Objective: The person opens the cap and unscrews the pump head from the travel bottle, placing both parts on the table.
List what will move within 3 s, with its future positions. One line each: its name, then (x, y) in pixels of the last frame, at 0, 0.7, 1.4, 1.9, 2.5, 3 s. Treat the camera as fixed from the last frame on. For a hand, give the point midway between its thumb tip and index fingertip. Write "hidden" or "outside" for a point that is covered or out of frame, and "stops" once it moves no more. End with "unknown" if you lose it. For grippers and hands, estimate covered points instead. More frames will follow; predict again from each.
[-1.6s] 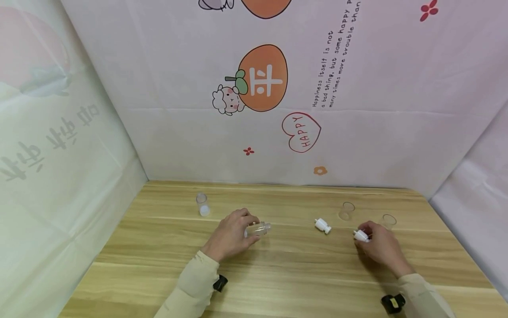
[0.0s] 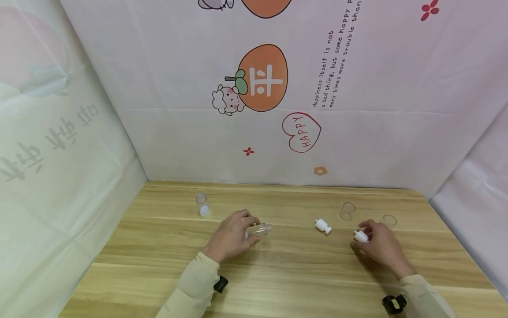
clear travel bottle: (257, 231) (256, 228) (242, 208) (233, 199) (228, 197) (229, 198)
left hand: (265, 232) (263, 229) (251, 209) (241, 199) (236, 197) (236, 198)
right hand: (361, 235) (362, 229) (347, 232) (337, 234) (329, 236) (329, 236)

